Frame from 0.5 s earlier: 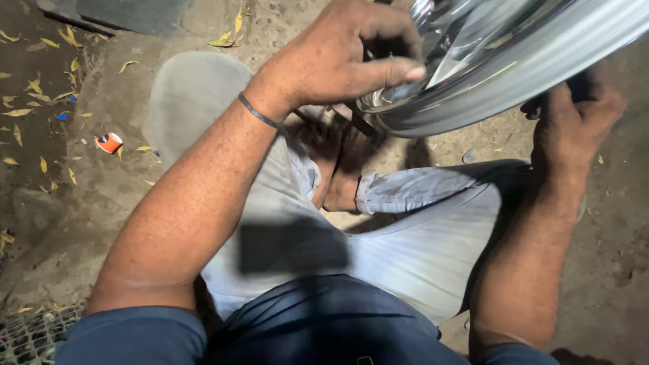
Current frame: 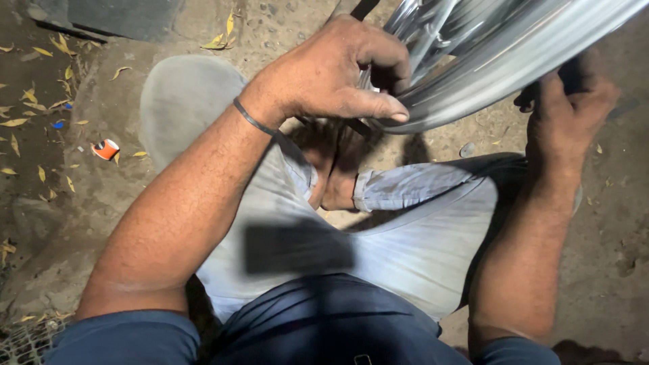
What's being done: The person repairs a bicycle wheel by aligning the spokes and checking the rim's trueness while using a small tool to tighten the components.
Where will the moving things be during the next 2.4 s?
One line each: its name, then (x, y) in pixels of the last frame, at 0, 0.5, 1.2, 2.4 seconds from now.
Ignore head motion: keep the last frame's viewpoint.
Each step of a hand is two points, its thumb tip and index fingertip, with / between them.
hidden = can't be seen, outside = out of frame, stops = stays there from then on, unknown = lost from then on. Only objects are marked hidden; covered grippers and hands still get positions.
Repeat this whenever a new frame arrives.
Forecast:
silver spoked bicycle wheel: (497, 57) (492, 59) (513, 64) (510, 67)
left hand: (401, 119)/(395, 86) (383, 127)/(388, 93) (474, 67)/(516, 11) (482, 92)/(498, 24)
right hand: (546, 62)/(543, 50) (542, 63)/(540, 54) (539, 75)/(533, 70) (528, 89)/(524, 87)

